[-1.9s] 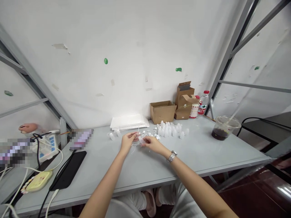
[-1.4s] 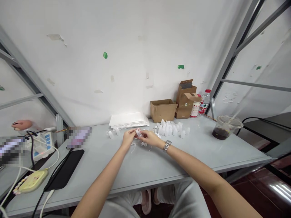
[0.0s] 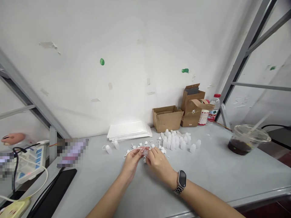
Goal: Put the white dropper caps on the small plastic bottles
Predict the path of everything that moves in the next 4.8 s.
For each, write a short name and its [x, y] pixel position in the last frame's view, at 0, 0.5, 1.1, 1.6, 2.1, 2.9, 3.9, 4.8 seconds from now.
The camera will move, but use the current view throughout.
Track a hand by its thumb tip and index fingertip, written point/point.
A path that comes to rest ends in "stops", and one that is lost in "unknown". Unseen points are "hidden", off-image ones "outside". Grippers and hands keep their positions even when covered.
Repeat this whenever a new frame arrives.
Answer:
small translucent plastic bottle: [145, 153] [143, 153] [145, 154] [143, 152] [144, 152] [143, 152] [144, 151] [151, 141]
thin white cap tether: [141, 149] [139, 143] [141, 147] [141, 142] [141, 143] [140, 143] [139, 144] [149, 137]
left hand: [144, 149]/[147, 148] [140, 147]/[145, 146] [141, 147]/[144, 146] [140, 146]/[143, 147] [140, 147]/[145, 146] [140, 147]/[144, 146] [139, 145]/[147, 144] [134, 155]/[128, 158]
right hand: [149, 155]/[147, 159] [142, 156]/[143, 162] [143, 156]/[145, 156] [141, 155]/[142, 156] [143, 155]/[144, 156] [144, 152]/[145, 158] [147, 149]/[144, 157] [152, 141]/[151, 145]

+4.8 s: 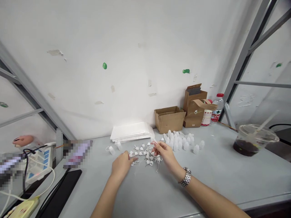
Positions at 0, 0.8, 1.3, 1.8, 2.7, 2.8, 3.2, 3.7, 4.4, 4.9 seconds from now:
small translucent plastic bottle: [154, 142] [145, 153] [146, 155] [147, 153] [147, 154] [145, 154] [147, 154] [145, 155] [144, 154] [142, 159]
thin white cap tether: [151, 138] [142, 149] [135, 153] [143, 153] [143, 155] [142, 156] [142, 153] [139, 151] [138, 145] [136, 153]
white dropper cap: [131, 156] [139, 147] [142, 149] [142, 150] [142, 150] [141, 151] [143, 152] [139, 152] [140, 153] [137, 157]
left hand: [137, 157]/[131, 160] [138, 146]/[140, 146] [141, 147]/[143, 145] [140, 147]/[142, 146] [139, 147]/[141, 147] [140, 147]/[141, 148] [144, 153]/[144, 148] [138, 145]/[140, 147] [140, 147]/[142, 141] [132, 144]/[132, 141]
right hand: [154, 142]/[153, 147] [147, 153]/[145, 158] [145, 156]/[145, 157] [146, 153]/[147, 155] [146, 153]/[148, 155] [147, 153]/[147, 159] [147, 151]/[148, 159] [147, 157]/[147, 159] [146, 153]/[145, 158] [144, 156]/[146, 164]

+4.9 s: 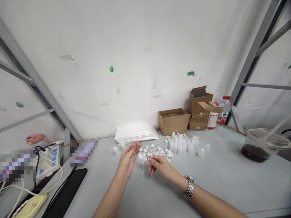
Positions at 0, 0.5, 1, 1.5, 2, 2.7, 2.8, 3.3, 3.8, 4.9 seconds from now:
small translucent plastic bottle: [146, 160] [148, 155] [148, 155] [148, 154] [148, 156] [149, 152] [149, 151] [108, 164] [112, 156] [114, 156]
thin white cap tether: [140, 154] [141, 148] [140, 148] [140, 148] [140, 150] [143, 144] [143, 145] [104, 159] [109, 154] [110, 154]
white dropper cap: [141, 157] [143, 152] [143, 152] [144, 151] [144, 153] [146, 148] [146, 148] [107, 160] [111, 153] [112, 153]
left hand: [136, 144]/[137, 142] [138, 147]/[140, 145] [138, 146]/[138, 145] [138, 145]/[139, 146] [139, 146]/[141, 148] [144, 149]/[144, 143] [149, 152]/[148, 143] [111, 161]/[107, 161] [115, 157]/[112, 156] [146, 149]/[146, 148]
right hand: [148, 157]/[150, 166] [150, 154]/[149, 159] [150, 155]/[149, 160] [150, 155]/[149, 160] [150, 155]/[151, 161] [152, 151]/[152, 158] [153, 151]/[151, 157] [149, 156]/[145, 160] [149, 156]/[146, 157] [170, 140]/[174, 143]

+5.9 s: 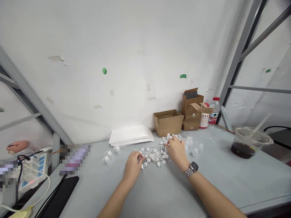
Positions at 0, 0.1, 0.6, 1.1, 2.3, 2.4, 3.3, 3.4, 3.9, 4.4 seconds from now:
small translucent plastic bottle: hidden hidden [164, 141] [146, 175] [145, 159] [144, 159] [150, 157] [149, 158] [147, 158] [145, 157]
thin white cap tether: [140, 158] [141, 157] [134, 150] [132, 149] [140, 152] [139, 152] [145, 152] [144, 152] [140, 149] [140, 149]
left hand: [144, 157]/[143, 159] [142, 154]/[142, 157] [134, 149]/[134, 149] [133, 148]/[134, 147] [142, 150]/[141, 152] [142, 150]/[141, 152] [145, 152]/[145, 153] [146, 152]/[147, 152] stops
right hand: [166, 142]/[169, 145] [166, 142]/[169, 145] [164, 141]/[166, 144] [145, 172]/[143, 169] [143, 165]/[147, 166] [143, 165]/[147, 165] [149, 160]/[150, 160] [146, 160]/[150, 161] [145, 160]/[147, 164] [146, 159]/[145, 161]

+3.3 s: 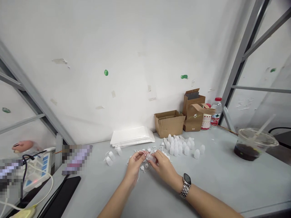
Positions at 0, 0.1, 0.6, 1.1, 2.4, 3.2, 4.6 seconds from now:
thin white cap tether: [145, 153] [145, 153] [141, 150] [141, 150] [142, 148] stops
left hand: [146, 153]/[146, 154] [147, 153]/[148, 153] [147, 154]/[150, 152] [146, 153]/[149, 152] [144, 152]/[149, 150] [143, 149]/[148, 150] [143, 150]/[145, 144]

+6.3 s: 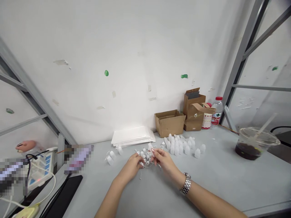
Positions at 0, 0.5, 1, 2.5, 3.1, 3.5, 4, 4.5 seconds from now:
small translucent plastic bottle: [151, 148] [150, 150] [146, 160] [148, 157] [149, 158] [149, 158] [147, 157] [147, 157]
thin white cap tether: [149, 144] [148, 146] [141, 147] [143, 151] [142, 151] [142, 153] [139, 149] [141, 151]
white dropper cap: [141, 163] [139, 156] [143, 154] stops
left hand: [141, 166]/[145, 164] [141, 154]/[141, 156] [142, 150]/[141, 150] [143, 150]/[142, 149] [143, 151]/[142, 150] [144, 153]/[144, 155] [144, 151]/[143, 150] [145, 152]/[144, 149]
right hand: [153, 150]/[151, 155] [150, 153]/[149, 154] [145, 165]/[147, 166] [150, 152]/[148, 163] [151, 154]/[150, 165] [148, 156]/[151, 165] [149, 155]/[150, 162] [147, 156]/[146, 160]

